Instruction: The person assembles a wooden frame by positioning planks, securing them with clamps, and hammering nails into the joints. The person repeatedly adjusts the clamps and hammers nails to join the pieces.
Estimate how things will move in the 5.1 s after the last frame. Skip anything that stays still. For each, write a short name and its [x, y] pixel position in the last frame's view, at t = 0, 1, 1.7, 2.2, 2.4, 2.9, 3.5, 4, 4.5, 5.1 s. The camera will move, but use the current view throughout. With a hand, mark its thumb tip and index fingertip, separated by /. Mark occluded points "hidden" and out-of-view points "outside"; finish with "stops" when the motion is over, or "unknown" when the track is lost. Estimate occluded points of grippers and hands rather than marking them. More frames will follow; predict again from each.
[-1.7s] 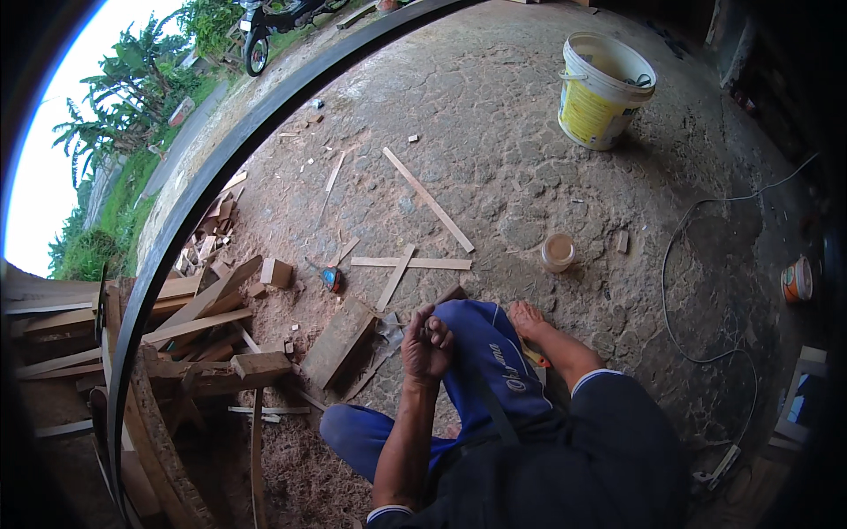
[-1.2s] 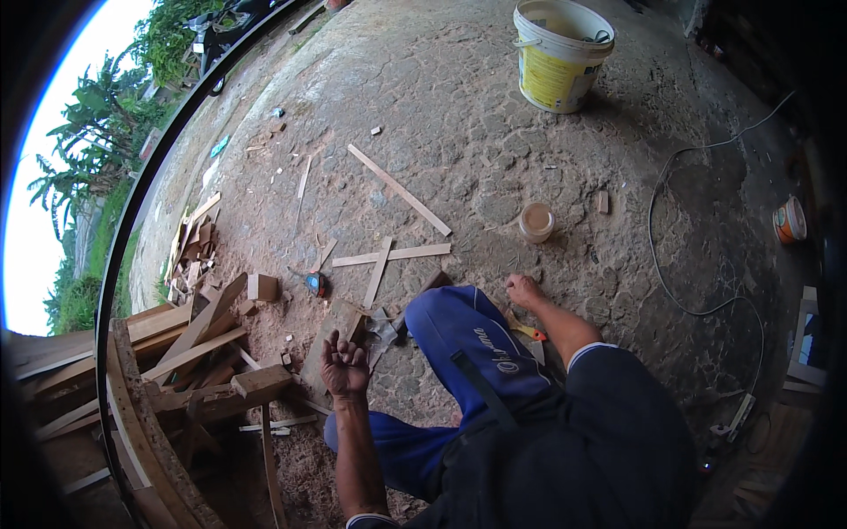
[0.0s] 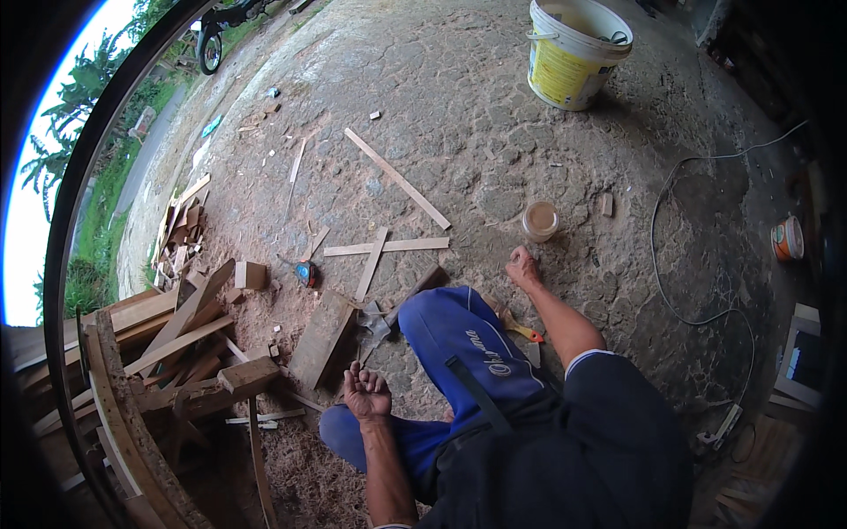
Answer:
hammer with green handle: hidden hidden [85, 346] [85, 346] [85, 346] [85, 346] [85, 346] [85, 346] [88, 355] [71, 452]
bunch of small nails: [363, 381] [363, 381] [380, 362] [361, 423] [349, 461] outside outside hidden hidden hidden
left hand: [343, 371]/[354, 363] [345, 372]/[355, 366] [360, 351]/[377, 346] [378, 326]/[386, 315] [363, 366]/[371, 354] outside outside/[118, 528] outside [143, 517]/[150, 514] [148, 508]/[153, 506]
right hand: [511, 264]/[510, 262] [498, 298]/[494, 294] [465, 250]/[466, 248] [363, 368]/[345, 363] [350, 414]/[332, 409] outside [106, 517]/[107, 515] [105, 339]/[98, 321] [92, 350]/[96, 338] [79, 465]/[90, 461]

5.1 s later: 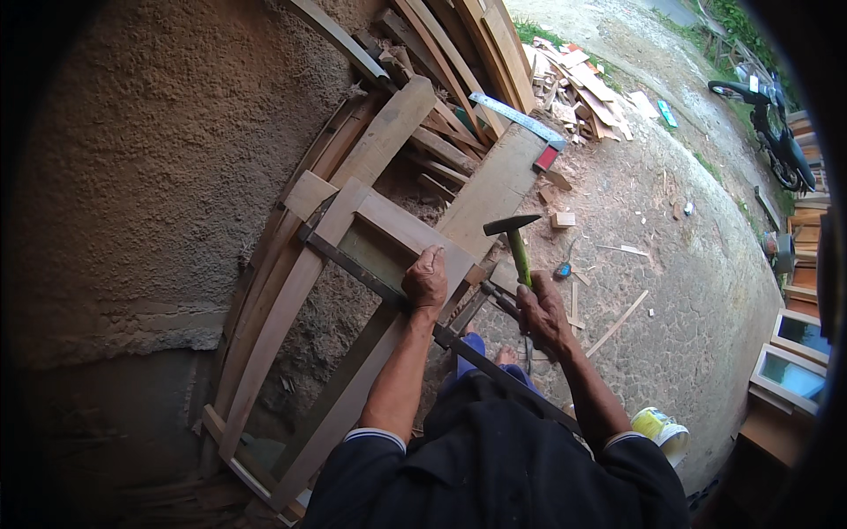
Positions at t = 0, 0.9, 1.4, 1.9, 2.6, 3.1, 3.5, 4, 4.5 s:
hammer with green handle: [520, 258] [469, 255] [463, 253] [465, 252] [460, 259] [466, 248] [463, 263] [461, 250] [454, 253]
left hand: [440, 251]/[438, 247] [448, 251]/[445, 249] [441, 249]/[439, 247] [430, 251]/[427, 248] [430, 250]/[426, 246] [430, 249]/[427, 246] [431, 249]/[428, 246] [454, 259]/[469, 268] [443, 266]/[470, 281]
right hand: [522, 287]/[520, 286] [499, 296]/[481, 257] [496, 294]/[477, 254] [495, 290]/[478, 252] [492, 292]/[473, 253] [493, 291]/[477, 253] [497, 295]/[477, 259] [471, 291]/[460, 276] [465, 296]/[467, 294]

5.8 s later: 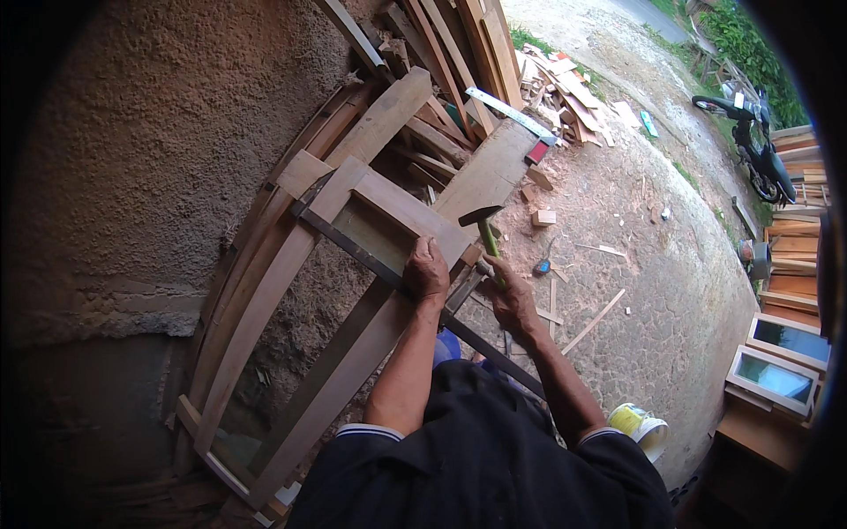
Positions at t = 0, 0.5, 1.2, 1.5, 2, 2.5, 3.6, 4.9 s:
hammer with green handle: [490, 242] [458, 243] [454, 238] [453, 235] [451, 243] [455, 238] [457, 228] [453, 205]
left hand: [433, 241]/[431, 240] [434, 240]/[433, 239] [415, 239]/[413, 237] [413, 244]/[411, 240] [412, 243]/[410, 240] [412, 241]/[410, 239] [417, 238]/[433, 232] [438, 245]/[433, 242]
right hand: [486, 284]/[486, 257] [488, 288]/[471, 249] [486, 283]/[467, 244] [487, 279]/[468, 240] [487, 279]/[465, 241] [485, 287]/[469, 246] [454, 269]/[450, 255] [457, 241]/[458, 236]

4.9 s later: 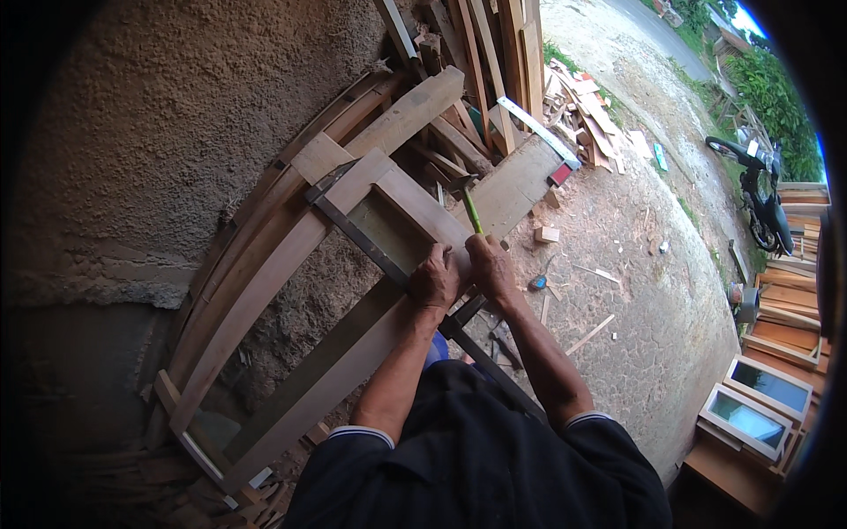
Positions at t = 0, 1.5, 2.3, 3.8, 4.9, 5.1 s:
hammer with green handle: [472, 214] [482, 256] [477, 261] [481, 265] [454, 215] [436, 207]
left hand: [452, 253]/[447, 248] [458, 248]/[454, 246] [424, 230]/[420, 220] [422, 233]/[420, 225] [428, 208]/[448, 231] [415, 202]/[434, 225]
right hand: [471, 252]/[473, 246] [503, 301]/[495, 263] [499, 300]/[493, 261] [500, 304]/[491, 266] [445, 249]/[441, 240] [432, 247]/[432, 238]

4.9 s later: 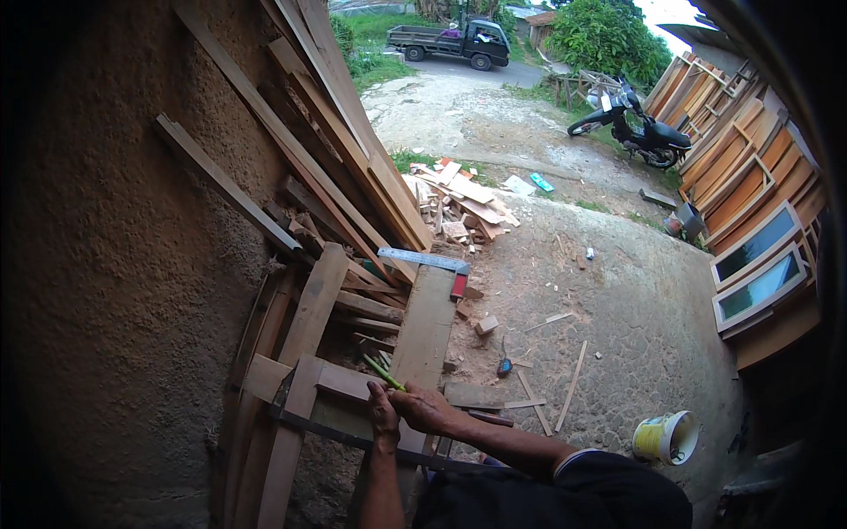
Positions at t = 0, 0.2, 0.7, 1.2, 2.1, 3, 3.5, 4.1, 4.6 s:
hammer with green handle: [389, 378] [373, 379] [363, 346] [356, 351] [363, 354] [334, 367] [332, 363] [343, 357] [354, 355]
left hand: [368, 382]/[394, 389] [355, 383]/[381, 391] [335, 388]/[361, 381] [351, 388]/[353, 387] [319, 372]/[319, 370] [322, 370]/[321, 368] [303, 381]/[301, 382] [322, 376]/[320, 373] [324, 371]/[321, 370]
right hand: [398, 408]/[391, 402] [387, 411]/[384, 404] [364, 375]/[368, 379] [354, 377]/[360, 383] [376, 384]/[364, 364] [370, 388]/[346, 365] [368, 389]/[346, 366] [365, 387]/[346, 359] [373, 384]/[361, 355]

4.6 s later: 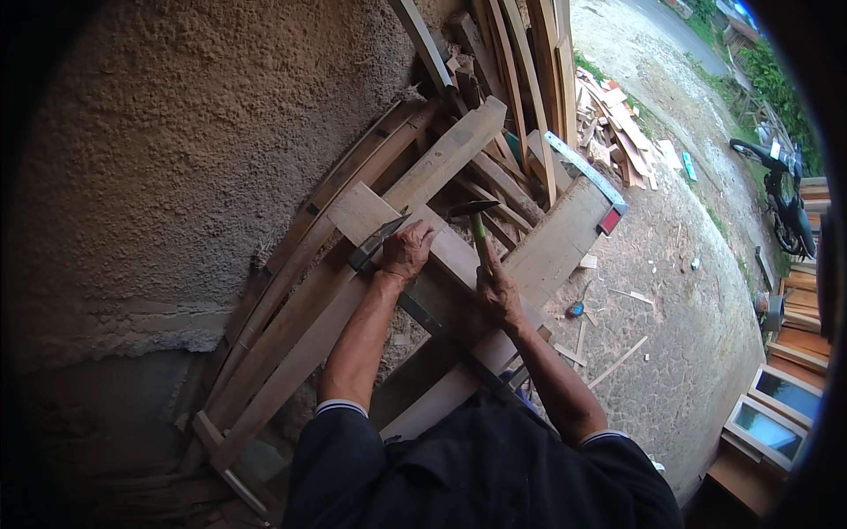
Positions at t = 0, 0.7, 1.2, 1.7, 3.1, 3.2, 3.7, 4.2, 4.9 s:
hammer with green handle: [479, 233] [481, 233] [476, 211] [446, 198] [452, 235] [454, 236] [452, 233] [456, 234] [452, 226]
left hand: [433, 232]/[429, 229] [411, 211]/[406, 211] [433, 233]/[435, 238] [435, 237]/[437, 241] [431, 231]/[428, 238] [430, 231]/[429, 238] [403, 230]/[400, 232] stops
right hand: [482, 273]/[489, 237] [480, 275]/[489, 239] [457, 250]/[458, 244] [446, 235]/[446, 232] [480, 279]/[469, 242] [479, 279]/[469, 241] [481, 278]/[465, 242] [486, 276]/[468, 242] [486, 270]/[467, 231]

